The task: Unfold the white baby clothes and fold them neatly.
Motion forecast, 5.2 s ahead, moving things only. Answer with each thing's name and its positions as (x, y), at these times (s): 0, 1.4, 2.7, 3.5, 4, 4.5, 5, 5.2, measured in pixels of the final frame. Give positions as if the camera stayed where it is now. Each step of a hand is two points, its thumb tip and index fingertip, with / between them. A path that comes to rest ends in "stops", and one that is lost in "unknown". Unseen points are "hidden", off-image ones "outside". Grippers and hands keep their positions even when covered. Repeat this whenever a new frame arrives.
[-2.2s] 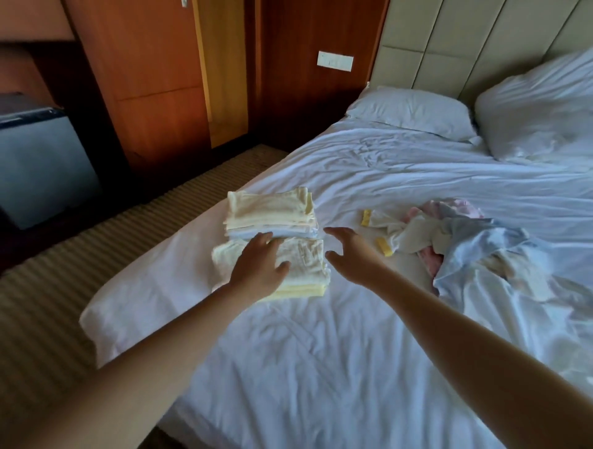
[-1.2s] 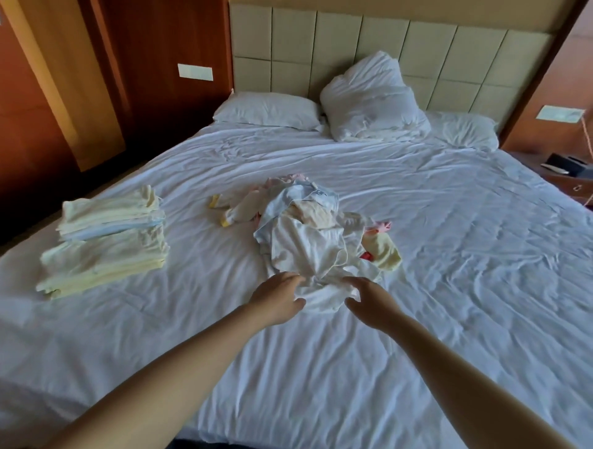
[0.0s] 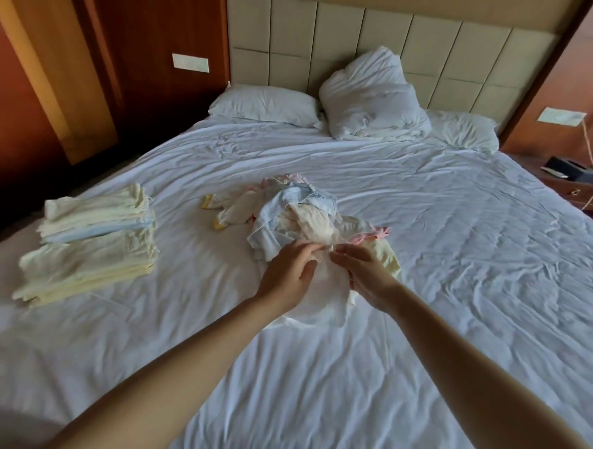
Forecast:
white long-sleeved baby top: (320, 282) (324, 322) (306, 361) (306, 293) (304, 201) (278, 350) (284, 377) (285, 370)
left hand: (313, 263)/(322, 244) (292, 315)/(281, 312) (264, 364)/(275, 349) (259, 253)/(258, 252) (259, 171)/(255, 165) (308, 409)/(303, 406) (300, 368)/(298, 365) (284, 357)/(293, 346)
right hand: (326, 254)/(325, 255) (351, 268)/(344, 272) (324, 395)/(326, 391) (369, 273)/(370, 272) (378, 158)/(380, 160) (366, 348)/(360, 353) (363, 367)/(367, 383) (345, 374)/(352, 385)

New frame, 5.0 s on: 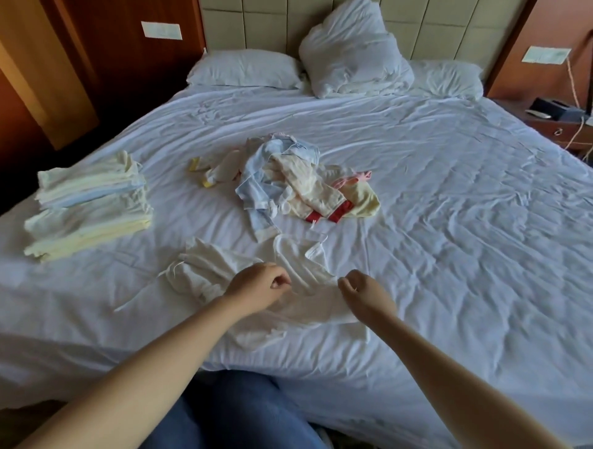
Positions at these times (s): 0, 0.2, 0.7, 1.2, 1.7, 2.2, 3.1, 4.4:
white long-sleeved baby top: (278, 301) (279, 296) (277, 285) (283, 166) (284, 215) (297, 220) (275, 147) (278, 294)
left hand: (288, 285)/(287, 283) (275, 280)/(283, 272) (250, 251)/(248, 249) (233, 121)/(225, 120) (248, 167)/(235, 164) (234, 191)/(216, 199) (202, 125)/(210, 122) (274, 271)/(271, 282)
right hand: (342, 278)/(347, 292) (328, 286)/(335, 295) (332, 246)/(327, 251) (338, 131)/(329, 127) (334, 146)/(338, 155) (341, 157)/(333, 161) (336, 104)/(320, 106) (314, 267)/(305, 265)

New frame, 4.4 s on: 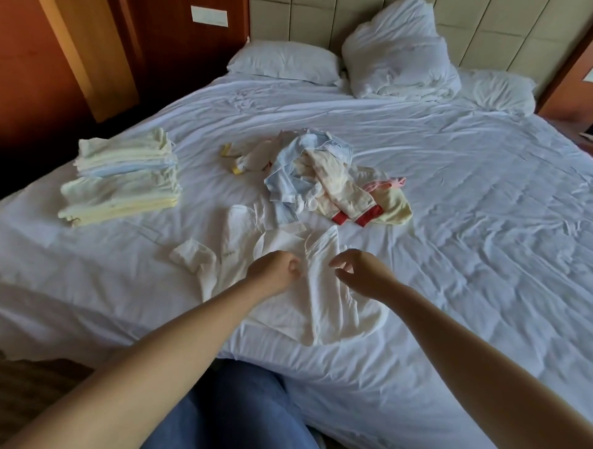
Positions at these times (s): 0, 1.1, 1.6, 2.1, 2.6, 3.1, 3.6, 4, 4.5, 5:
white long-sleeved baby top: (296, 292) (290, 280) (278, 286) (296, 286) (296, 286) (290, 276) (293, 282) (294, 278) (296, 290) (295, 287)
left hand: (295, 267)/(291, 278) (293, 263)/(276, 279) (267, 281)/(249, 290) (294, 272)/(294, 258) (314, 275)/(304, 246) (329, 348)/(325, 326) (332, 327)/(322, 325) (324, 295)/(312, 304) (332, 361)/(310, 352) (281, 327)/(301, 313)
right hand: (337, 269)/(327, 266) (311, 228)/(307, 228) (297, 255)/(283, 240) (332, 247)/(330, 234) (339, 250)/(341, 234) (359, 307)/(351, 306) (349, 327)/(347, 316) (383, 295)/(382, 293) (397, 343)/(388, 331) (319, 337)/(319, 335)

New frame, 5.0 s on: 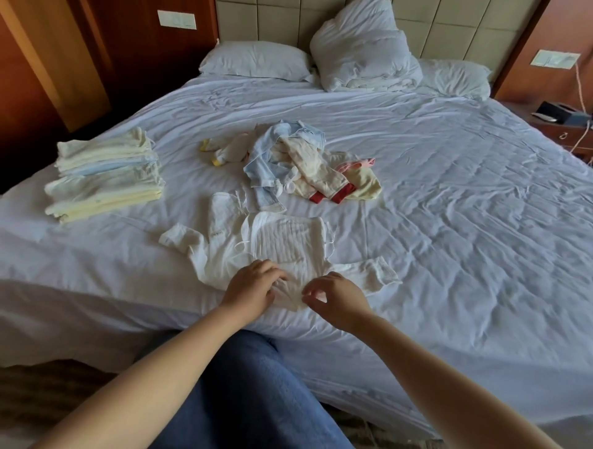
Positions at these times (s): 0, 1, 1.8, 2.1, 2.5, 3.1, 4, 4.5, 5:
white long-sleeved baby top: (278, 255) (281, 258) (278, 258) (274, 260) (268, 263) (266, 250) (277, 266) (281, 267) (271, 264)
left hand: (268, 292)/(286, 278) (272, 276)/(268, 283) (267, 263)/(265, 252) (247, 239)/(235, 230) (241, 239)/(237, 242) (230, 207)/(229, 211) (262, 227)/(263, 225) (262, 240)/(261, 235) (248, 256)/(245, 236)
right hand: (303, 294)/(302, 293) (324, 297)/(317, 294) (310, 253)/(302, 247) (267, 223)/(257, 220) (253, 217)/(239, 220) (252, 196)/(248, 195) (307, 221)/(300, 215) (312, 214)/(310, 217) (272, 254)/(277, 233)

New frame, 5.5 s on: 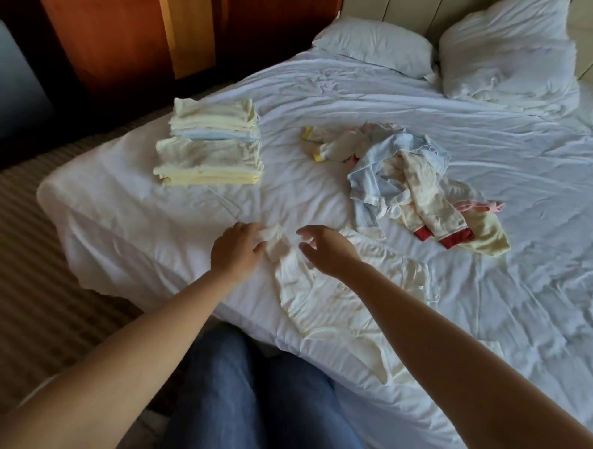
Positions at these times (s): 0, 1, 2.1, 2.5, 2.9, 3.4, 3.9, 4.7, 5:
white long-sleeved baby top: (347, 296) (351, 294) (361, 298) (361, 300) (361, 303) (368, 307) (365, 300) (377, 312) (372, 307)
left hand: (265, 241)/(261, 227) (250, 228)/(240, 225) (317, 316)/(323, 307) (316, 314)/(320, 310) (318, 335)/(318, 329) (277, 260)/(261, 253) (275, 252)/(253, 251) (371, 339)/(358, 335) (332, 301)/(342, 292)
right hand: (301, 242)/(298, 230) (285, 239)/(284, 226) (362, 336)/(352, 318) (367, 332)/(354, 318) (371, 334)/(366, 329) (321, 292)/(320, 270) (295, 304)/(312, 269) (444, 348)/(424, 327) (388, 313)/(385, 295)

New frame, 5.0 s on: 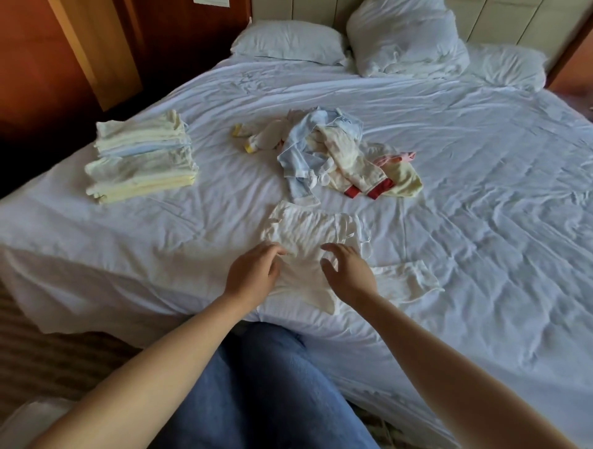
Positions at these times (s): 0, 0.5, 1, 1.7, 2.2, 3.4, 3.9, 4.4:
white long-sleeved baby top: (310, 255) (310, 255) (310, 255) (328, 259) (318, 258) (306, 253) (308, 247) (313, 240)
left hand: (276, 262)/(284, 252) (280, 271)/(273, 243) (367, 288)/(367, 258) (388, 287)/(385, 270) (327, 245)/(327, 255) (265, 299)/(286, 267) (266, 268)/(268, 272) (283, 209)/(270, 217)
right hand: (324, 258)/(320, 246) (314, 281)/(311, 256) (395, 275)/(390, 258) (418, 263)/(419, 267) (379, 245)/(366, 245) (343, 297)/(321, 281) (347, 276)/(340, 278) (359, 219)/(360, 215)

